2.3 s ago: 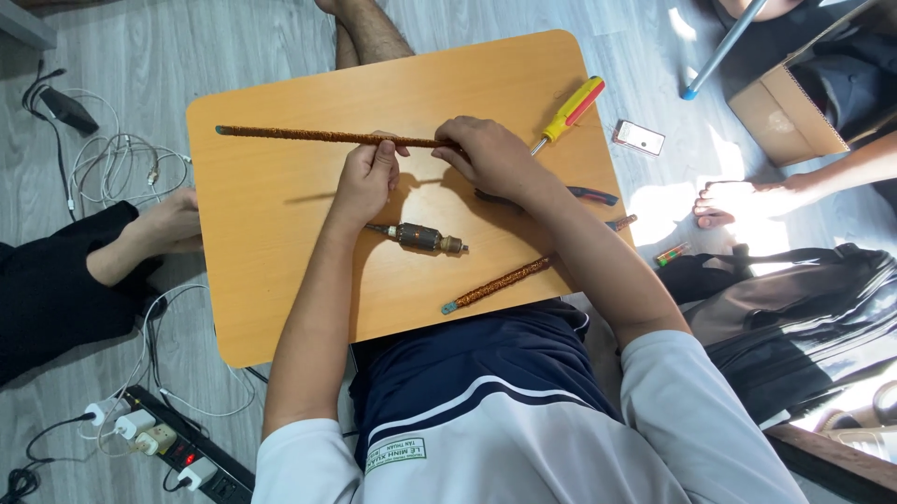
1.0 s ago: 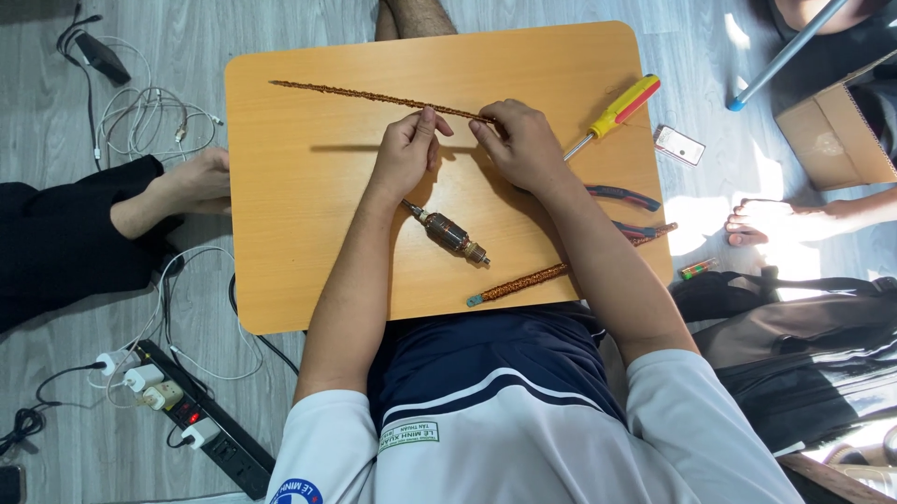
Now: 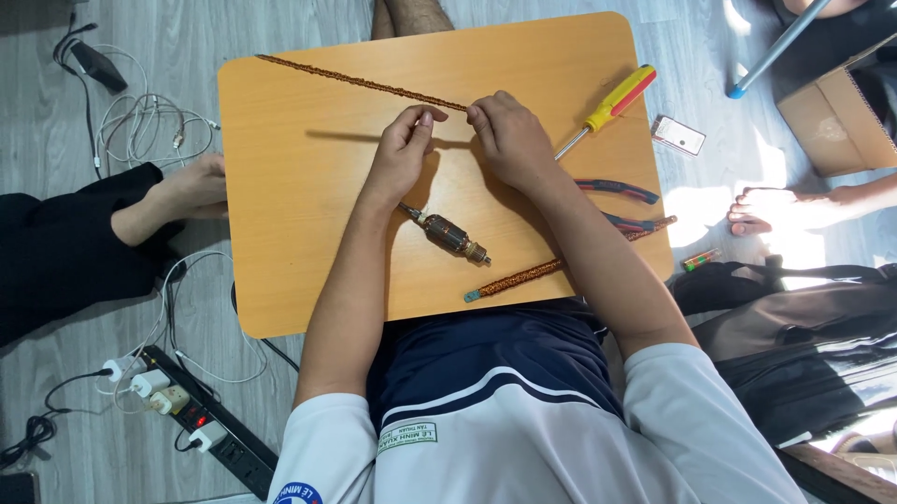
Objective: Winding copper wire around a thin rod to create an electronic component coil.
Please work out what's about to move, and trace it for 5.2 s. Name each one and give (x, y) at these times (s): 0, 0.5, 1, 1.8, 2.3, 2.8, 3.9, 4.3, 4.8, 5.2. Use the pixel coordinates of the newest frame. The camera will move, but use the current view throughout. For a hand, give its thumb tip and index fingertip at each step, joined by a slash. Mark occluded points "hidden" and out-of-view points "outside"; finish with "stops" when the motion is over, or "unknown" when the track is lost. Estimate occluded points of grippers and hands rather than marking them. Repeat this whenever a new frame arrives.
thin rod wound with copper wire: (378, 87) (379, 88) (380, 91) (375, 97) (379, 102) (393, 111) (383, 108) (376, 110) (381, 105) (378, 92)
left hand: (429, 118)/(446, 118) (418, 107)/(441, 127) (422, 111)/(447, 128) (425, 112)/(444, 138) (426, 111)/(441, 142) (427, 113)/(444, 145) (430, 117)/(441, 145) (421, 117)/(437, 143) (427, 123)/(447, 131) (432, 125)/(447, 134)
right hand: (473, 112)/(476, 120) (466, 130)/(472, 126) (465, 128)/(472, 128) (470, 130)/(471, 127) (464, 139)/(464, 118) (471, 131)/(457, 119) (466, 136)/(467, 130) (465, 124)/(467, 126) (475, 121)/(472, 107) (468, 136)/(474, 134)

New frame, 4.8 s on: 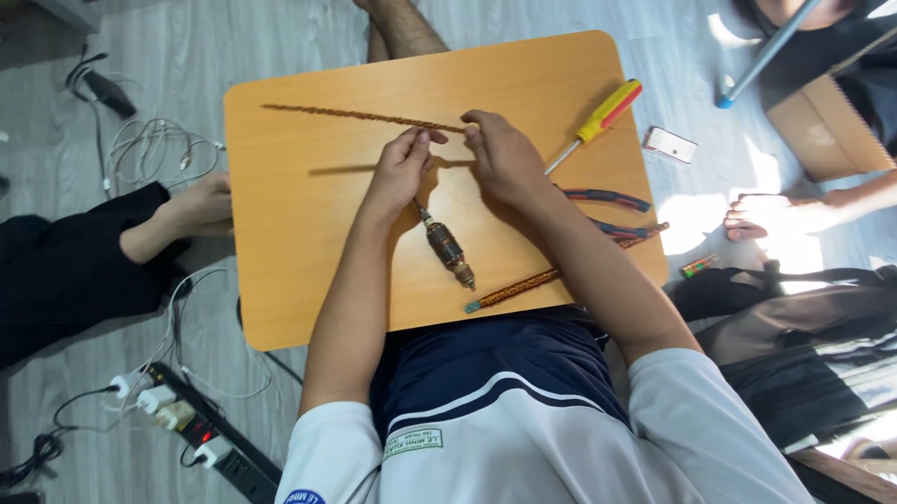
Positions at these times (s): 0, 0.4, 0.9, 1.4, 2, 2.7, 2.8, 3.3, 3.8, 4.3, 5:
left hand: (423, 134)/(443, 142) (428, 136)/(443, 145) (421, 130)/(429, 167) (430, 132)/(446, 157) (426, 132)/(446, 154) (424, 128)/(442, 152) (423, 127)/(440, 153) (440, 135)/(454, 149) (444, 137)/(455, 152) (440, 141)/(455, 160) (440, 143)/(456, 162)
right hand: (470, 131)/(467, 118) (464, 146)/(470, 144) (465, 141)/(462, 136) (462, 153)/(474, 148) (465, 147)/(473, 144) (461, 140)/(465, 140) (461, 141)/(463, 139) (463, 142)/(473, 144) (464, 143)/(466, 144) (464, 148)/(473, 145) (472, 146)/(472, 157)

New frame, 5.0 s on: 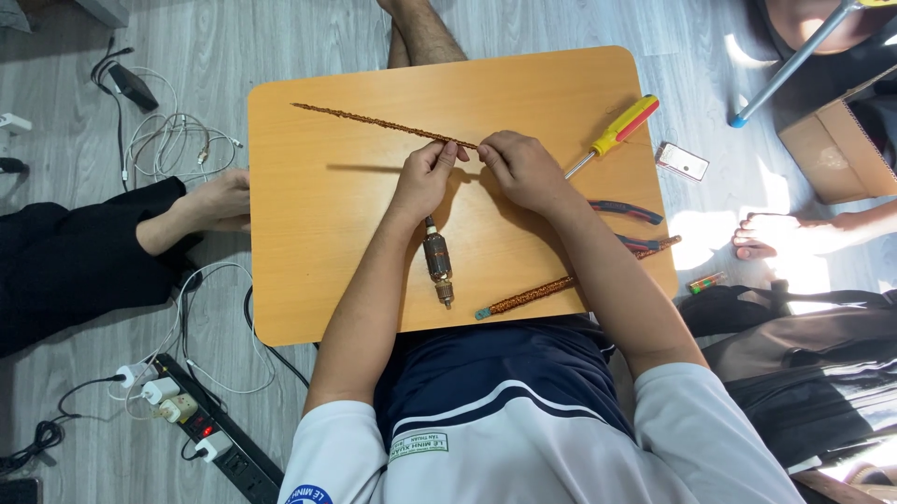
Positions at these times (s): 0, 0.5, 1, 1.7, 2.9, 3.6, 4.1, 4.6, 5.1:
thin rod wound with copper wire: (401, 127) (399, 120) (390, 114) (386, 122) (383, 130) (380, 134) (389, 136) (386, 134) (383, 123)
small motor armature: (437, 258) (437, 258) (436, 242) (436, 239) (449, 228) (450, 222) (452, 210) (454, 203) (444, 224)
left hand: (453, 144)/(468, 162) (448, 138)/(465, 156) (451, 143)/(457, 144) (447, 137)/(464, 157) (451, 142)/(467, 161) (446, 139)/(458, 173) (451, 136)/(462, 172) (452, 138)/(469, 174) (446, 138)/(461, 164)
right hand: (484, 147)/(484, 158) (478, 147)/(479, 143) (476, 147)/(485, 149) (479, 150)/(480, 147) (481, 142)/(482, 147) (477, 149)/(476, 150) (481, 151)/(478, 136) (479, 154)/(478, 148) (476, 151)/(476, 139)

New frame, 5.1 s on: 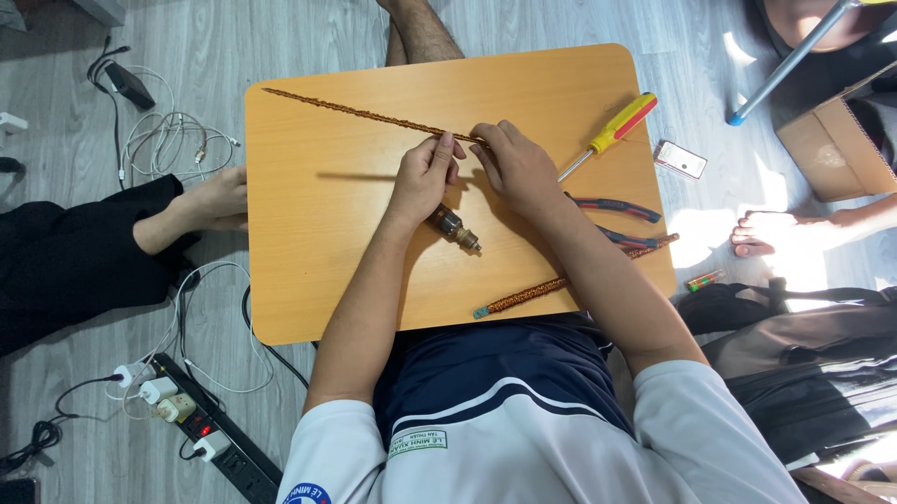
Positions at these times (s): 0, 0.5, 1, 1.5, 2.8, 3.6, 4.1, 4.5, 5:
thin rod wound with copper wire: (384, 119) (373, 121) (363, 127) (372, 134) (384, 127) (386, 113) (367, 137) (377, 103) (380, 113)
small motor armature: (446, 221) (445, 221) (426, 215) (427, 216) (426, 220) (419, 227) (429, 230) (429, 227) (436, 231)
left hand: (448, 135)/(462, 161) (451, 139)/(464, 165) (418, 139)/(428, 170) (424, 146)/(431, 166) (430, 152)/(430, 170) (425, 152)/(432, 152) (433, 145)/(442, 170) (446, 140)/(455, 161) (453, 148)/(464, 155)
right hand: (478, 149)/(478, 136) (470, 151)/(472, 144) (465, 144)/(454, 141) (456, 151)/(447, 148) (459, 153)/(460, 156) (459, 148)/(458, 154) (468, 153)/(457, 149) (468, 155)/(467, 146) (475, 146)/(473, 146)

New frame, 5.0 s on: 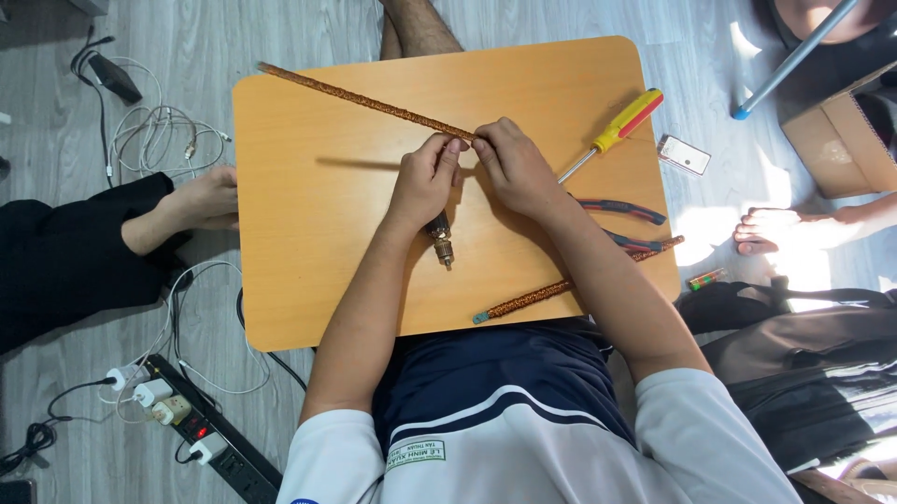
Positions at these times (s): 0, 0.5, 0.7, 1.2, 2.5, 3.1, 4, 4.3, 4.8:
thin rod wound with copper wire: (381, 108) (392, 90) (389, 118) (385, 117) (400, 104) (386, 129) (407, 129) (400, 117) (402, 112)
left hand: (456, 143)/(467, 151) (452, 140)/(464, 158) (458, 141)/(466, 163) (464, 149)/(465, 173) (457, 138)/(474, 149) (460, 140)/(474, 157) stops
right hand: (478, 142)/(476, 142) (474, 159)/(468, 153) (479, 152)/(476, 144) (480, 157)/(471, 153) (485, 133)/(492, 127) (486, 146)/(486, 130) (487, 141)/(492, 139) (485, 149)/(494, 148) (486, 136)/(490, 159)

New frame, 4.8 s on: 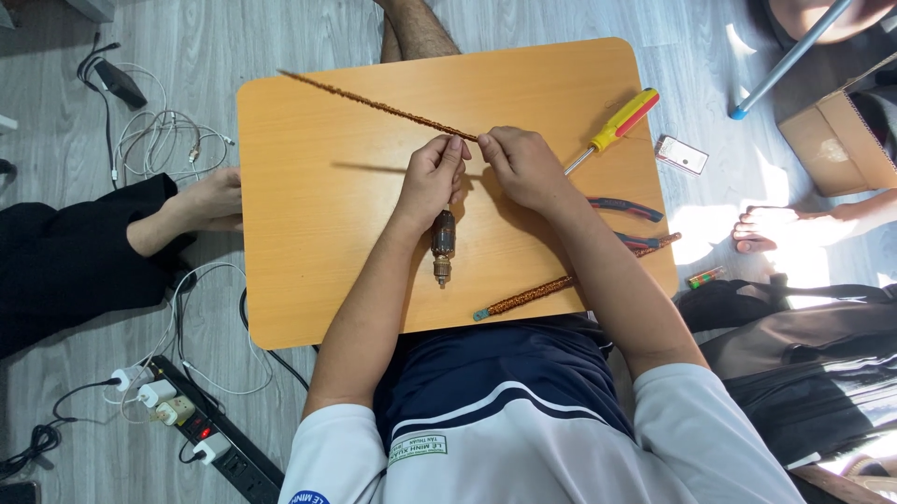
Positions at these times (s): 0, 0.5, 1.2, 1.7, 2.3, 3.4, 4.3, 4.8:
thin rod wound with copper wire: (401, 113) (410, 114) (417, 117) (417, 122) (419, 135) (428, 117) (432, 120) (431, 126)
right hand: (485, 136)/(489, 159) (486, 147)/(491, 152) (485, 145)/(491, 142) (488, 138)/(482, 139) (484, 141)/(482, 142) (479, 145)/(483, 143) (473, 147)/(479, 143) (473, 150)/(473, 141)

